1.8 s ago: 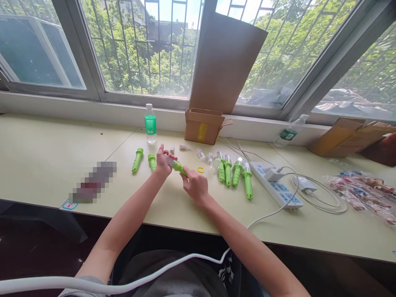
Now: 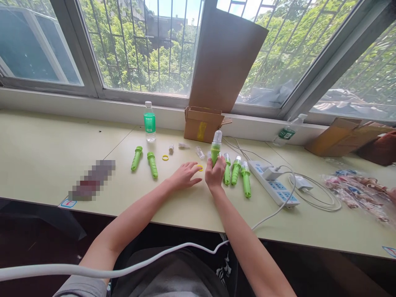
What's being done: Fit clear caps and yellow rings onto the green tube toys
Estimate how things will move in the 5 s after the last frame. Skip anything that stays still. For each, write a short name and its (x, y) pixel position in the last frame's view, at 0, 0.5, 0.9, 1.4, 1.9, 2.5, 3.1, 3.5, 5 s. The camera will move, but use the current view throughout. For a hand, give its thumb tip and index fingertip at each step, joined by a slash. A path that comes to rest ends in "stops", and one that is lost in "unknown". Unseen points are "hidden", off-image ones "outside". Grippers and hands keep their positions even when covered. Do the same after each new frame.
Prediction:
green tube toy with clear cap: (215, 153) (212, 154) (196, 157) (194, 157) (216, 160) (212, 160) (210, 161) (212, 165) (212, 165)
yellow ring: (200, 168) (200, 168) hidden hidden hidden hidden hidden (187, 166) (183, 167)
clear plastic cap: (200, 153) (200, 153) (200, 153) (200, 153) (200, 153) (193, 154) (189, 153) (184, 152) (179, 153)
clear plastic cap: (210, 156) (210, 156) (210, 156) (210, 156) (210, 156) (210, 156) (210, 156) (193, 156) (194, 158)
left hand: (201, 180)/(203, 170) (202, 185)/(205, 176) (194, 175)/(195, 164) (191, 167)/(189, 166) (192, 168)/(189, 165) (191, 167)/(188, 165) (192, 167)/(188, 164) (192, 168)/(190, 165) (184, 166)/(185, 160)
right hand: (211, 159)/(211, 157) (209, 160)/(209, 159) (196, 165)/(196, 157) (194, 164)/(194, 160) (212, 169)/(215, 163) (212, 171)/(211, 167) (203, 167)/(202, 162) (194, 167)/(195, 157) (194, 167)/(197, 155)

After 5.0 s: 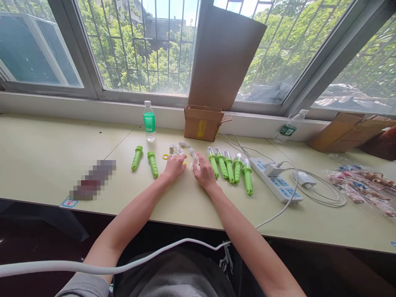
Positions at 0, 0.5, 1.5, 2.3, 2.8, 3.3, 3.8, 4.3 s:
green tube toy: (153, 164) (153, 164) (172, 145) (196, 159) (190, 160) stops
yellow ring: (184, 165) (183, 164) (181, 162) (181, 162) (183, 149) (184, 152) stops
left hand: (184, 164)/(186, 159) (183, 160)/(183, 154) (174, 150)/(175, 136) (182, 163)/(182, 163) (181, 148)/(181, 149) (188, 156)/(184, 153) stops
right hand: (195, 166)/(197, 153) (198, 166)/(199, 152) (193, 165)/(194, 156) (194, 168)/(197, 156) (194, 172)/(192, 160) (195, 172)/(193, 157) (197, 171)/(194, 156) (198, 171)/(195, 155)

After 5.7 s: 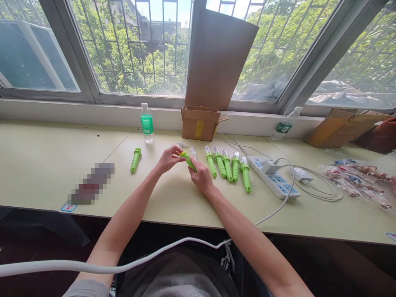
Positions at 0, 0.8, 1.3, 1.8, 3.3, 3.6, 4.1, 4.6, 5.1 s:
right hand: (190, 168)/(189, 157) (189, 167)/(189, 157) (190, 167)/(190, 159) (189, 167)/(189, 161) (188, 165)/(187, 163) (190, 164)/(188, 166) (191, 163)/(188, 169) (187, 166)/(190, 163) (188, 165)/(190, 163)

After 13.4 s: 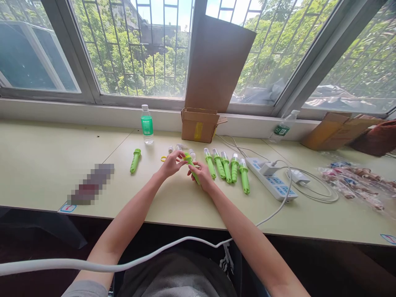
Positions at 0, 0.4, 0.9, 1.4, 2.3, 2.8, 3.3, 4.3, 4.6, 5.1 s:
left hand: (188, 162)/(186, 158) (188, 162)/(184, 160) (188, 163)/(187, 158) (189, 163)/(187, 159) (186, 162)/(185, 160) (186, 163)/(185, 163) (182, 161)/(181, 161) (176, 157)/(175, 151) (176, 156)/(176, 149) (173, 156)/(175, 156)
right hand: (189, 165)/(189, 166) (188, 166)/(189, 170) (190, 165)/(188, 170) (190, 165)/(190, 167) (190, 166)/(189, 168) (194, 161)/(188, 165) (195, 161)/(189, 164) stops

